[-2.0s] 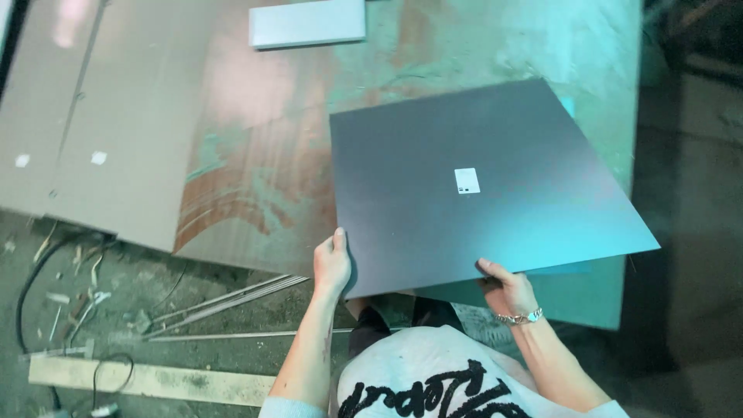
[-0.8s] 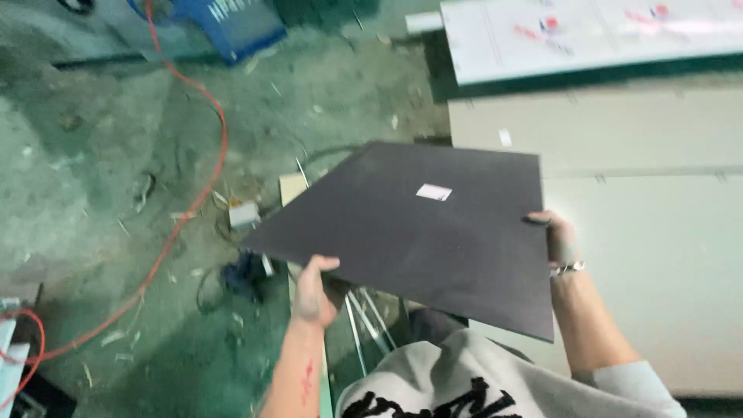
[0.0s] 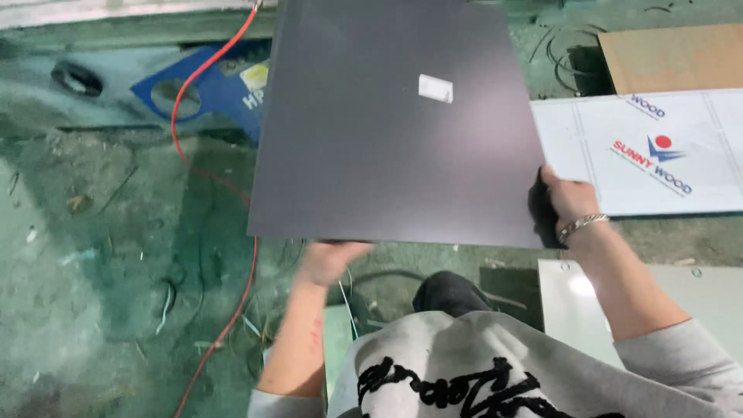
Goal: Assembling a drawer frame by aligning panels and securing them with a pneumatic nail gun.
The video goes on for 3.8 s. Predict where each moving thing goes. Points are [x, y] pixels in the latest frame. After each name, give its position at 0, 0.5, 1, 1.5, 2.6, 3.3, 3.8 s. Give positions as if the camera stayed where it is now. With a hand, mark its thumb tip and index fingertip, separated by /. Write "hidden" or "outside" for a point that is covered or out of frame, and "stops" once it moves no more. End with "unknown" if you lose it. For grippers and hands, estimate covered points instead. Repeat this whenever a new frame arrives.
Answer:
large dark gray panel: [401, 110] outside outside outside outside outside outside
left hand: [366, 243]/[368, 223] outside outside outside outside outside outside
right hand: [535, 160]/[551, 174] outside outside outside outside outside outside

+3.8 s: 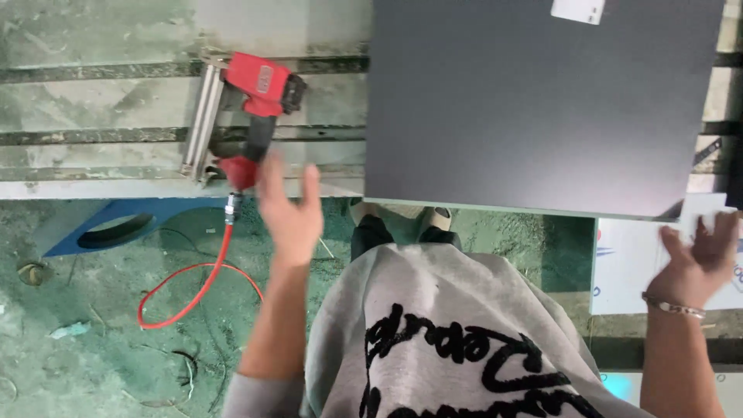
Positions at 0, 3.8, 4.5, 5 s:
large dark gray panel: [540, 75] [540, 75] [540, 75] [577, 28]
red pneumatic nail gun: [246, 116] [679, 77] [614, 103] [640, 152]
left hand: [311, 167]/[280, 145] [378, 188]/[346, 164] [686, 171]/[715, 144] [739, 195]/outside
right hand: [666, 228]/[726, 212] [660, 7]/[664, 0] [666, 233]/[679, 208] [672, 229]/[696, 200]

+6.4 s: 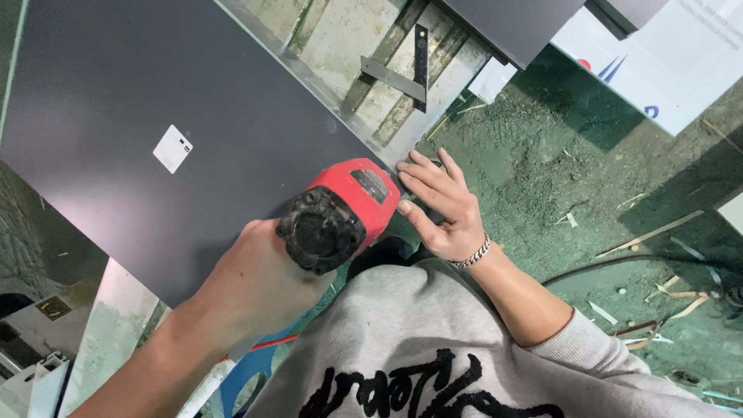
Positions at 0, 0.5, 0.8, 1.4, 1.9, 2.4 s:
large dark gray panel: [180, 157] [187, 164] [185, 157] [187, 171] [187, 171] [184, 158]
red pneumatic nail gun: [331, 223] [244, 240] [189, 282] [66, 369] [144, 338] [101, 364]
left hand: [322, 259]/[296, 270] [249, 297]/[219, 310] [208, 338]/[175, 359] [100, 396]/[111, 414] [168, 323]/[147, 327] [52, 253]/[83, 240]
right hand: [400, 204]/[400, 178] [403, 202]/[399, 177] [400, 202]/[398, 172] [401, 198]/[408, 175] [286, 96]/[304, 68] outside

